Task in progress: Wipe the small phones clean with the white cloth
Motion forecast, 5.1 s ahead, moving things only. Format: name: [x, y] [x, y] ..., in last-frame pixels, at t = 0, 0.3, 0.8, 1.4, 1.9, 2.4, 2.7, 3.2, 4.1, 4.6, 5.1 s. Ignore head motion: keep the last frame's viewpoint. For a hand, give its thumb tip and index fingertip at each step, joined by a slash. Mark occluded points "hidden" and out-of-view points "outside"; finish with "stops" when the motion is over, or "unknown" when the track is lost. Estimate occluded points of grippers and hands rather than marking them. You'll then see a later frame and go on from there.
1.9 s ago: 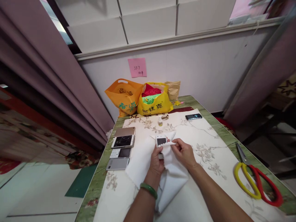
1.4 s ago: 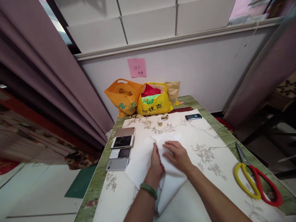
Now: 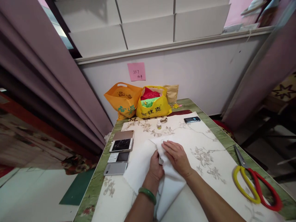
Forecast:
small white smartphone: [161, 158] [159, 151] [159, 150] [158, 149] [167, 152] [166, 152] [166, 149] [166, 152] [164, 149] [165, 158] [166, 154]
left hand: [163, 149]/[166, 147] [158, 147]/[162, 145] [162, 151]/[165, 151] [156, 147]/[163, 144] [165, 148]/[170, 147] [161, 146]/[169, 147] [171, 154]/[170, 144] [167, 151]/[166, 144] [164, 151]/[167, 149] [159, 145]/[169, 146] [166, 151]/[171, 151]
right hand: [167, 152]/[162, 145] [168, 152]/[164, 149] [168, 154]/[161, 147] [163, 162]/[160, 160] [174, 146]/[171, 143] [168, 152]/[164, 150] [174, 147]/[169, 143] [177, 150]/[170, 141] [170, 150]/[168, 147] [171, 148]/[168, 146] [167, 153]/[163, 150]

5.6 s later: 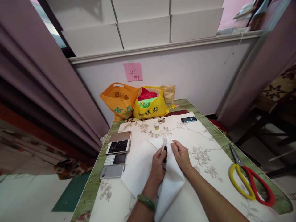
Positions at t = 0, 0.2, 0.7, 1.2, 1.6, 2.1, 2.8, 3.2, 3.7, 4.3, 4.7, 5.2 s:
small white smartphone: [165, 152] [164, 153] [162, 148] [164, 153] [163, 145] [167, 147] [162, 149] [164, 157] [171, 150] [158, 143] [156, 154] [157, 156]
white cloth: [165, 176] [165, 176] [165, 177] [166, 179] [163, 176] [164, 178] [165, 181] [166, 182] [159, 175] [164, 180] [162, 178] [164, 181]
left hand: [167, 152]/[169, 146] [166, 151]/[167, 147] [161, 147]/[161, 146] [165, 146]/[160, 149] [161, 144]/[160, 146] [172, 154]/[169, 157] [162, 146]/[159, 143] [164, 157]/[161, 156] [172, 152]/[171, 152] [159, 147]/[156, 147] [149, 148]/[150, 148] [152, 148]/[159, 146]
right hand: [173, 145]/[170, 144] [173, 145]/[171, 146] [168, 149]/[171, 154] [170, 149]/[171, 154] [176, 142]/[175, 148] [174, 144]/[173, 150] [171, 149]/[173, 155] [173, 146]/[174, 152] [182, 140]/[176, 147] [172, 147]/[170, 154] [183, 143]/[175, 144] [173, 147]/[172, 143]

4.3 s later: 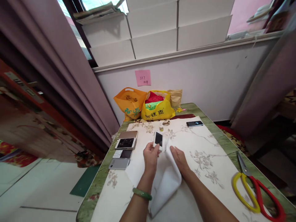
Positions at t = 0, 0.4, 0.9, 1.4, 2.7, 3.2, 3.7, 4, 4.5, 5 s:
small white smartphone: [159, 141] [157, 152] [158, 154] [159, 155] [156, 150] [158, 154] [154, 158] [155, 155] stops
white cloth: [162, 176] [161, 174] [162, 177] [160, 174] [151, 177] [155, 177] stops
left hand: [160, 145]/[158, 145] [151, 145]/[152, 146] [154, 147]/[160, 145] [158, 149]/[161, 148] [155, 147]/[160, 146] [156, 149]/[161, 147] [156, 149]/[160, 149] stops
right hand: [172, 147]/[170, 153] [182, 144]/[177, 145] [173, 147]/[173, 143] [167, 150]/[164, 144] [163, 163]/[161, 161] [161, 144]/[159, 142] [156, 151]/[154, 151] [158, 146]/[157, 145] [164, 144]/[163, 143] [162, 145]/[162, 147]

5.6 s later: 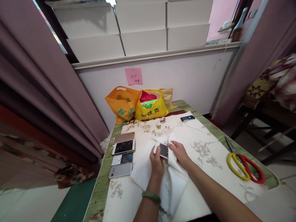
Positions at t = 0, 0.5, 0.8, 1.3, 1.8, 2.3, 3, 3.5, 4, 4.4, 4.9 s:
small white smartphone: [162, 150] [161, 145] [169, 149] [169, 149] [164, 146] [159, 143] hidden hidden hidden hidden [160, 145]
left hand: [160, 147]/[160, 146] [161, 147]/[158, 144] [172, 154]/[168, 153] [169, 149]/[170, 152] unknown
right hand: [168, 144]/[167, 147] [172, 141]/[171, 148] [177, 139]/[175, 146] [174, 140]/[172, 146] [173, 144]/[171, 150] [160, 160]/[156, 148] [160, 155]/[158, 141] [162, 159]/[158, 145] [165, 159]/[158, 153] [164, 150]/[158, 145] [163, 149]/[160, 149]

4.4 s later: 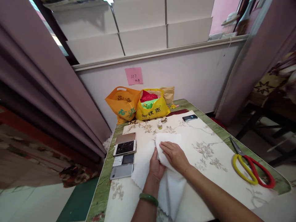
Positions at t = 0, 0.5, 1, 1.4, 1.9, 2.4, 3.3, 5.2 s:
left hand: [157, 147]/[163, 144] [159, 148]/[164, 147] [161, 148]/[163, 144] [160, 148]/[164, 148] [164, 152]/[164, 146] [159, 147]/[165, 145] [160, 149]/[164, 149] unknown
right hand: [165, 151]/[159, 146] [164, 151]/[161, 150] [167, 143]/[165, 142] [164, 158]/[161, 155] [168, 149]/[164, 145] [165, 145]/[164, 140] [162, 153]/[161, 153] [167, 150]/[168, 153]

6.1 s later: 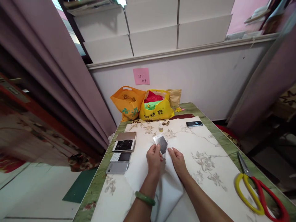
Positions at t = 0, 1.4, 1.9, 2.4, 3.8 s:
small white smartphone: [161, 144] [157, 157] [155, 165] [157, 164] hidden
white cloth: [165, 178] hidden [160, 185] [159, 189] [159, 185]
left hand: [160, 145]/[159, 153] [151, 151]/[155, 148] [149, 149]/[162, 150] [151, 151]/[162, 153] [150, 152]/[159, 152]

